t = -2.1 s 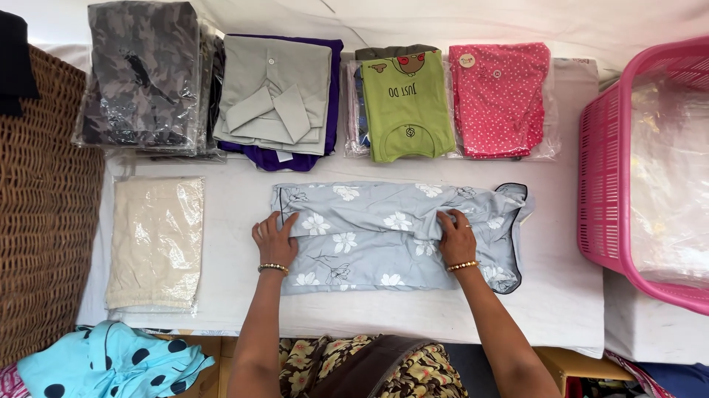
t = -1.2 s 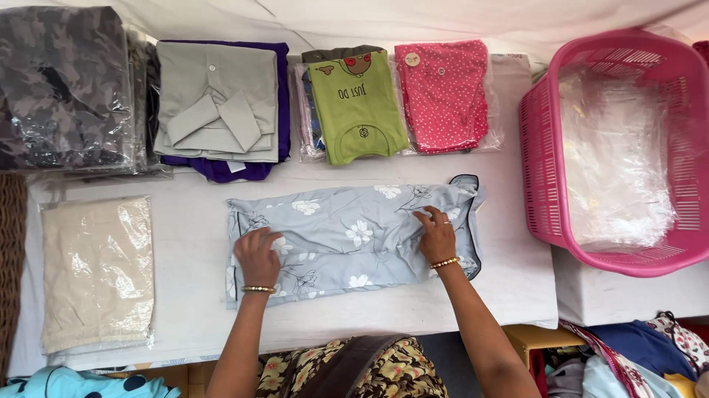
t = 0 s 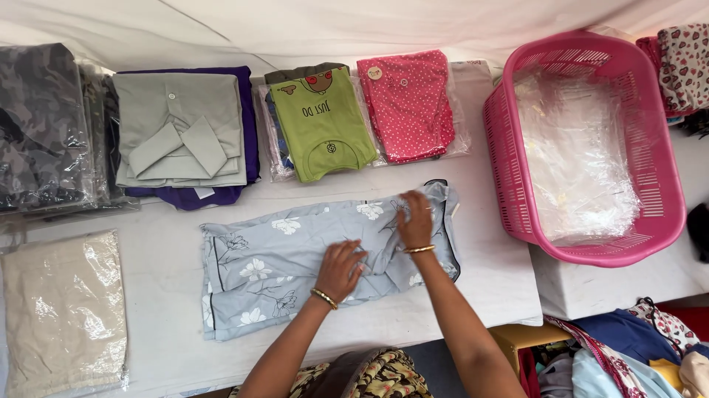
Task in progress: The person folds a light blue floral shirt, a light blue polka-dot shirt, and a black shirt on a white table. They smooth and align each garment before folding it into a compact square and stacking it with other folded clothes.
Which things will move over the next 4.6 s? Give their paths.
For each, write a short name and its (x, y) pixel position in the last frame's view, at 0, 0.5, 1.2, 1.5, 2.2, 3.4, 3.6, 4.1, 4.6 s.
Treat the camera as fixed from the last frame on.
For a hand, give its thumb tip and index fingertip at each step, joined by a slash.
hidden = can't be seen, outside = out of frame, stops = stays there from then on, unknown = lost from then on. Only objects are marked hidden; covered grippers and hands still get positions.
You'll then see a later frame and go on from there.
light blue floral shirt: (330, 256) (329, 256) (326, 264) (327, 268) (331, 273) (327, 266) (328, 260) (325, 257) (341, 256)
left hand: (363, 269)/(366, 255) (265, 247)/(246, 226) (211, 297)/(186, 293) (208, 327)/(192, 326) (351, 312)/(358, 299) (211, 335)/(206, 318) (220, 304)/(212, 279) (231, 296)/(183, 297) (240, 291)/(199, 298)
right hand: (399, 213)/(400, 197) (398, 211)/(410, 187) (439, 263)/(440, 253) (380, 294)/(376, 286) (390, 292)/(395, 276) (409, 288)/(404, 280) (405, 268)/(405, 253) (438, 277)/(474, 260) (465, 276)/(470, 245)

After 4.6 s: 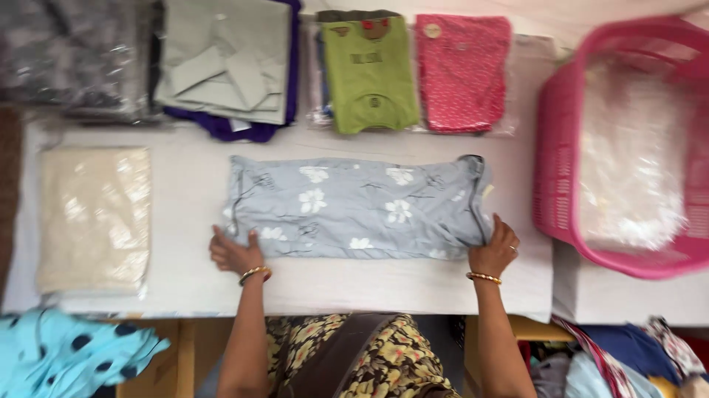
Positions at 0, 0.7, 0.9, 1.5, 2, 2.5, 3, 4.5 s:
light blue floral shirt: (359, 208) (340, 208) (335, 206) (347, 205) (363, 209) (368, 210) (365, 212) (403, 215)
left hand: (254, 229)/(215, 228) (242, 257)/(208, 272) (252, 240)/(215, 254) (303, 251)/(293, 229) (270, 232)/(248, 230) (286, 222)/(278, 207) (306, 225)/(309, 216) (362, 221)/(363, 210)
right hand: (480, 246)/(491, 215) (253, 218)/(231, 175) (231, 208)/(194, 160) (303, 189)/(291, 195) (307, 198)/(297, 193) (316, 217)/(306, 212) (300, 200)/(297, 191) (387, 220)/(391, 212)

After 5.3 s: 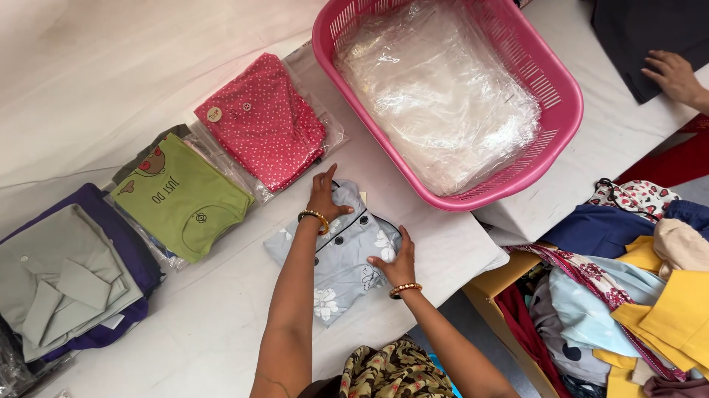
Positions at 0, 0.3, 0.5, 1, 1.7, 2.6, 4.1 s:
light blue floral shirt: (338, 252) (339, 248) (304, 264) (291, 284) (289, 263) (292, 269) (299, 260)
left hand: (350, 216)/(334, 167) (316, 235)/(300, 188) (270, 311)/(268, 281) (245, 313)/(241, 303) (232, 237)/(218, 227) (273, 307)/(257, 303) (241, 238)/(248, 242)
right hand: (370, 260)/(400, 225) (371, 258)/(386, 216) (361, 277)/(350, 262) (341, 260)/(337, 254) (302, 204)/(304, 188) (340, 259)/(343, 257) (310, 197)/(316, 186)

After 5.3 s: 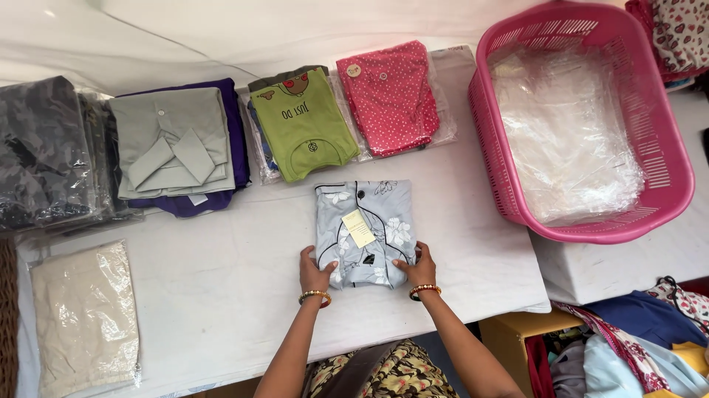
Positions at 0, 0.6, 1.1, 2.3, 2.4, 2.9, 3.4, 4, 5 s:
light blue floral shirt: (364, 233) (357, 250) (155, 190) (127, 137) (128, 141) (119, 142) (108, 155) stops
light blue polka-dot shirt: hidden outside outside hidden hidden hidden outside (215, 283) (304, 240)
left hand: (338, 263)/(313, 247) (326, 270)/(323, 267) (120, 207)/(127, 193) (163, 122)/(162, 98) (163, 123)/(161, 99) (150, 150)/(145, 130) outside (262, 354)/(268, 337) (323, 278)/(323, 264)
right hand: (394, 261)/(416, 242) (394, 264)/(392, 254) (244, 190)/(238, 166) (167, 155)/(169, 119) (168, 156)/(169, 119) (171, 157)/(175, 125) (279, 261)/(268, 242) (311, 281)/(305, 245) (333, 289)/(334, 272)

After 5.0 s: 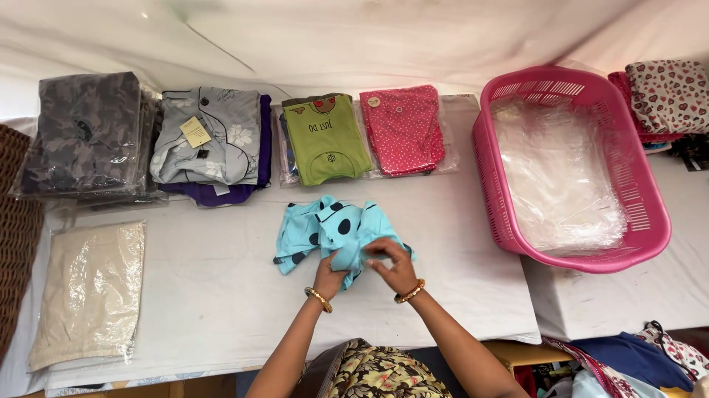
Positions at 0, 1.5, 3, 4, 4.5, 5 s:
light blue polka-dot shirt: (336, 235) (398, 186) (329, 213) (347, 225) (349, 225) (352, 238)
left hand: (352, 266)/(353, 253) (250, 106)/(245, 115) (259, 289)/(273, 271) (261, 317)/(273, 287) (276, 304)/(252, 288) (255, 328)/(251, 312)
right hand: (366, 266)/(369, 251) (613, 162)/(608, 159) (432, 242)/(426, 238) (440, 269)/(452, 266) (452, 300)/(456, 289) (465, 307)/(468, 294)

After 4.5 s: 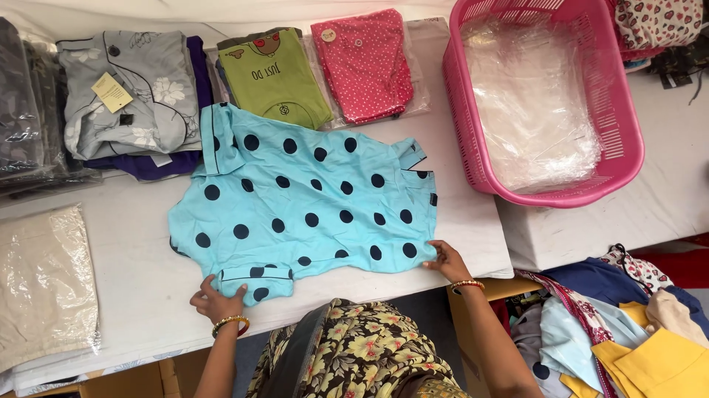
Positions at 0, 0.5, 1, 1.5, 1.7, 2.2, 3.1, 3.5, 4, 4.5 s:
light blue polka-dot shirt: (307, 205) (313, 217) (311, 190) (309, 187) (306, 187) (298, 167) (267, 128) (302, 195) (305, 201) (299, 199)
left hand: (245, 288)/(216, 275) (227, 315)/(220, 299) (211, 219)/(198, 213) (225, 241)/(209, 234) (214, 236)/(208, 236) (196, 209)/(187, 200) (103, 183)/(108, 173) (204, 270)/(199, 268) (212, 276)/(201, 269) (218, 258)/(196, 243)
right hand: (424, 261)/(428, 249) (437, 266)/(440, 253) (420, 205)/(430, 179) (432, 219)/(421, 187) (433, 209)/(425, 198) (406, 168)/(409, 162) (443, 118)/(442, 109) (421, 213)/(422, 210) (422, 217)/(429, 215) (418, 212)/(417, 188)

